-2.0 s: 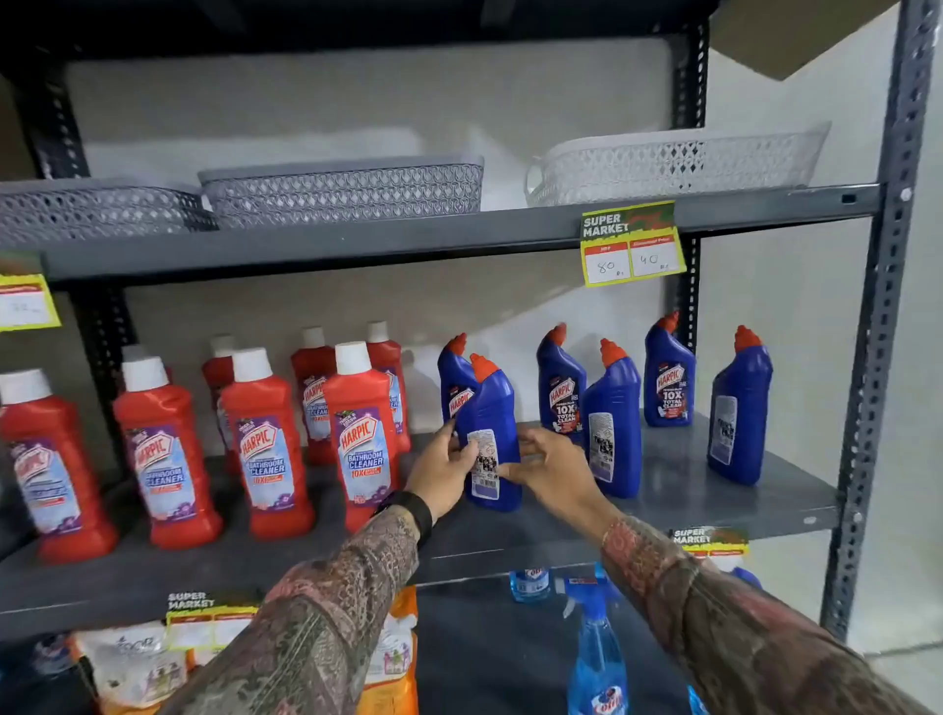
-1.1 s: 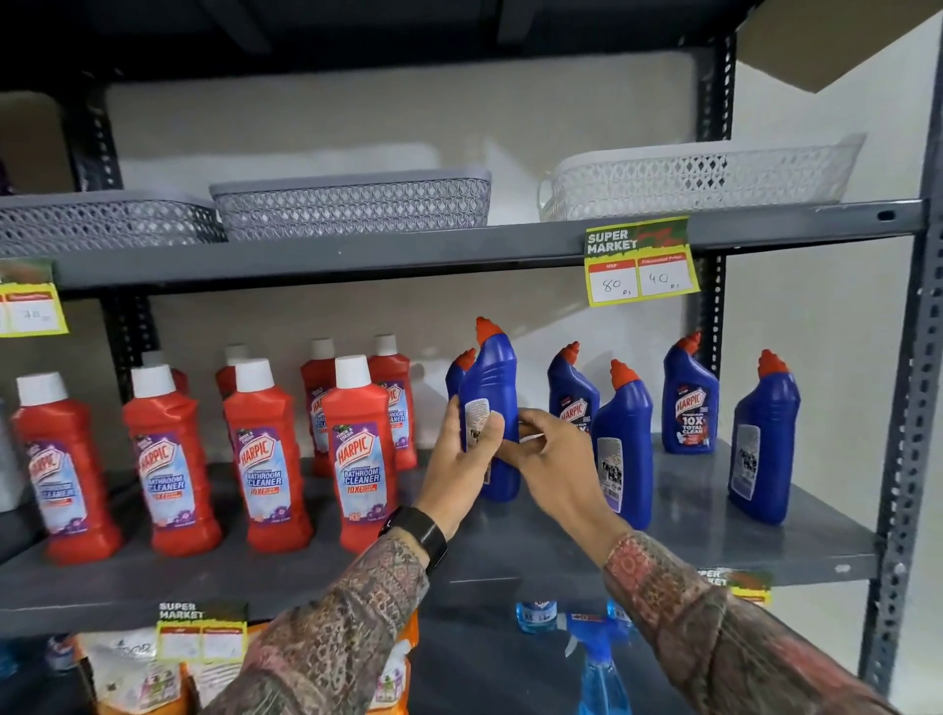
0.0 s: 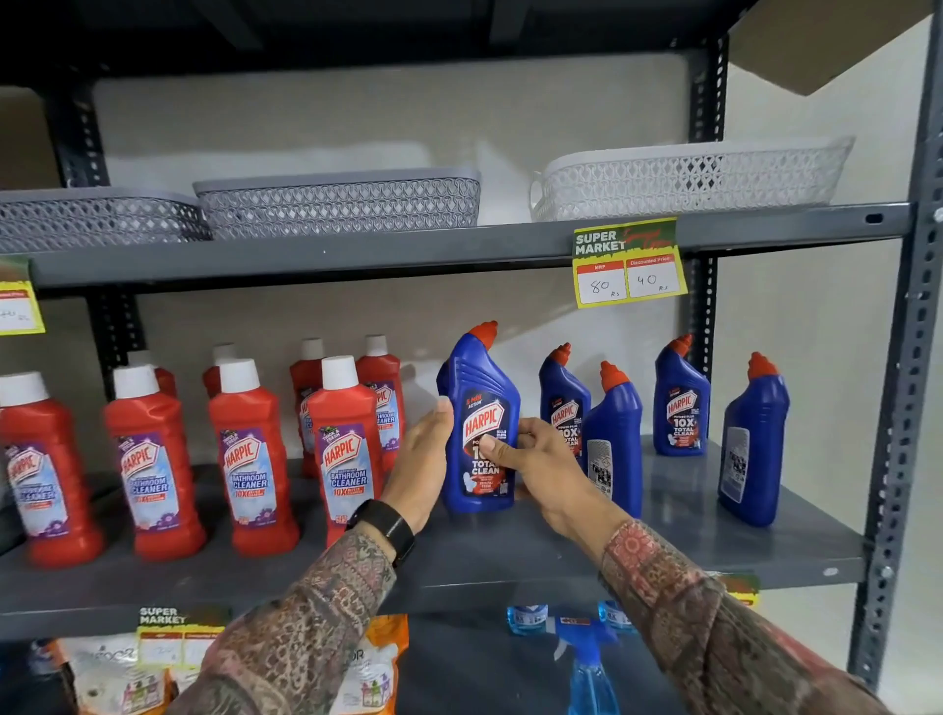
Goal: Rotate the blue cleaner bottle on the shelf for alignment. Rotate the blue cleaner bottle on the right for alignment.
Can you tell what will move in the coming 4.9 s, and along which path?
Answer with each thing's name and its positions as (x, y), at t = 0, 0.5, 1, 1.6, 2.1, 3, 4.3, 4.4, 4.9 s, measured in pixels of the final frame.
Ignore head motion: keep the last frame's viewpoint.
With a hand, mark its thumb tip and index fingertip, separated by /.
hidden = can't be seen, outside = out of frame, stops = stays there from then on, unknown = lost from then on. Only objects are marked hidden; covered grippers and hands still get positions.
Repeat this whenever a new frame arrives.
blue Harpic cleaner bottle: (479, 425) (471, 415) (474, 451) (472, 462) stops
blue Harpic cleaner bottle: (613, 442) (613, 442) (613, 442) (613, 442) (613, 442) (619, 447) (626, 402) (624, 402) (618, 432)
left hand: (453, 405)/(480, 415) (455, 433)/(459, 413) (457, 469)/(460, 443) (457, 479)/(457, 455) (459, 496)/(461, 472) (669, 468)/(612, 449) (620, 414)/(602, 387) (611, 418)/(600, 389) (608, 450)/(592, 408)
right hand: (479, 444)/(494, 431) (488, 452)/(497, 415) (489, 489)/(498, 447) (487, 497)/(496, 457) (555, 491)/(559, 459) (631, 460)/(612, 455) (645, 414)/(636, 404) (642, 419)/(635, 400) (626, 458)/(631, 431)

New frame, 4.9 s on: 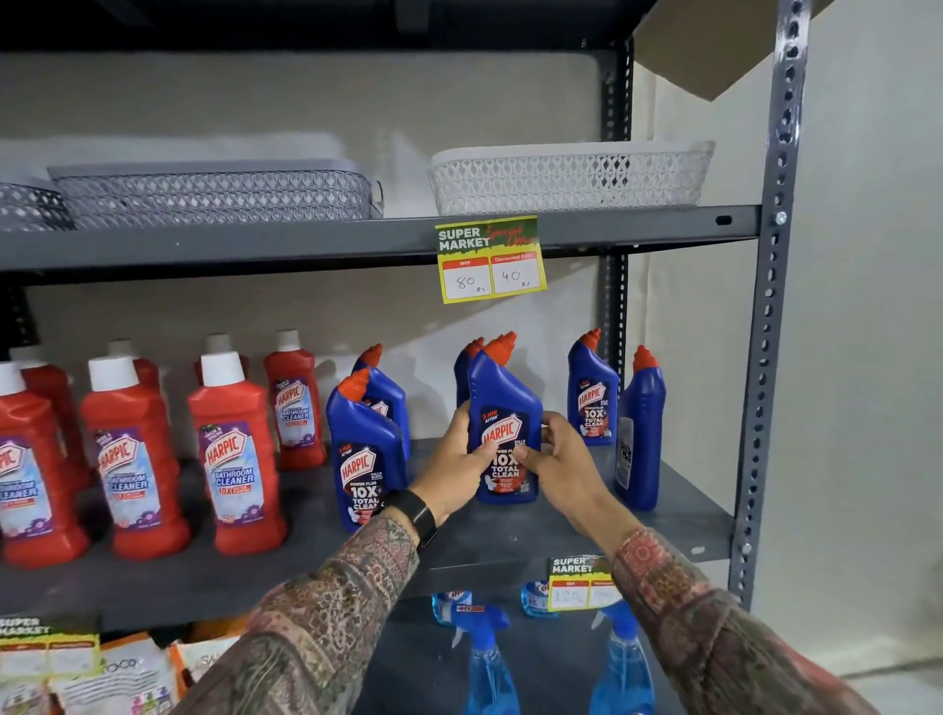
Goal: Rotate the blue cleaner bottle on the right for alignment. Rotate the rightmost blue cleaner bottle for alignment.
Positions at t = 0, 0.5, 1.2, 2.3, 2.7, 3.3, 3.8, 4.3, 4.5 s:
blue Harpic cleaner bottle: (504, 425) (499, 444) stops
blue Harpic cleaner bottle: (641, 432) (641, 432) (641, 432) (615, 386) (635, 388) (635, 404) (632, 436) (632, 436) (639, 441)
left hand: (495, 442)/(485, 401) (491, 463)/(481, 425) (625, 455)/(609, 430) (612, 383)/(627, 379) (618, 380)/(625, 376) (632, 438)/(619, 412) (627, 473)/(613, 444) (633, 475)/(620, 442) (637, 480)/(622, 445)
right hand: (515, 450)/(523, 424) (512, 471)/(519, 445) (683, 457)/(670, 427) (635, 407)/(635, 373) (637, 408)/(635, 392) (642, 426)/(650, 406) (638, 459)/(647, 435) (651, 463)/(645, 443) (661, 470)/(654, 447)

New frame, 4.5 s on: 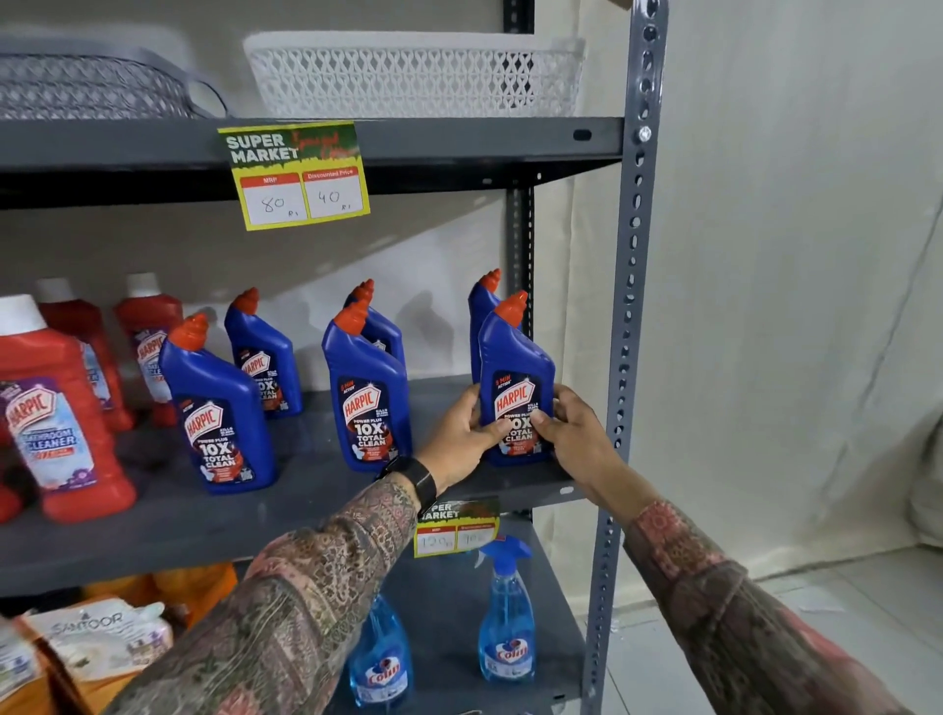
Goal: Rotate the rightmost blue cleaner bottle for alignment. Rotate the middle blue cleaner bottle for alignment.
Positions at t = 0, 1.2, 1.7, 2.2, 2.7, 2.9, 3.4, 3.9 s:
left hand: (508, 425)/(500, 390) (307, 424)/(293, 405) (348, 443)/(345, 399) (347, 457)/(340, 408) (340, 460)/(332, 414) (248, 451)/(256, 427) (192, 439)/(182, 399) (195, 462)/(199, 422)
right hand: (535, 413)/(532, 390) (403, 439)/(415, 396) (376, 422)/(393, 385) (381, 439)/(392, 398) (385, 440)/(406, 399) (355, 436)/(359, 431) (230, 447)/(254, 402) (230, 455)/(253, 420)

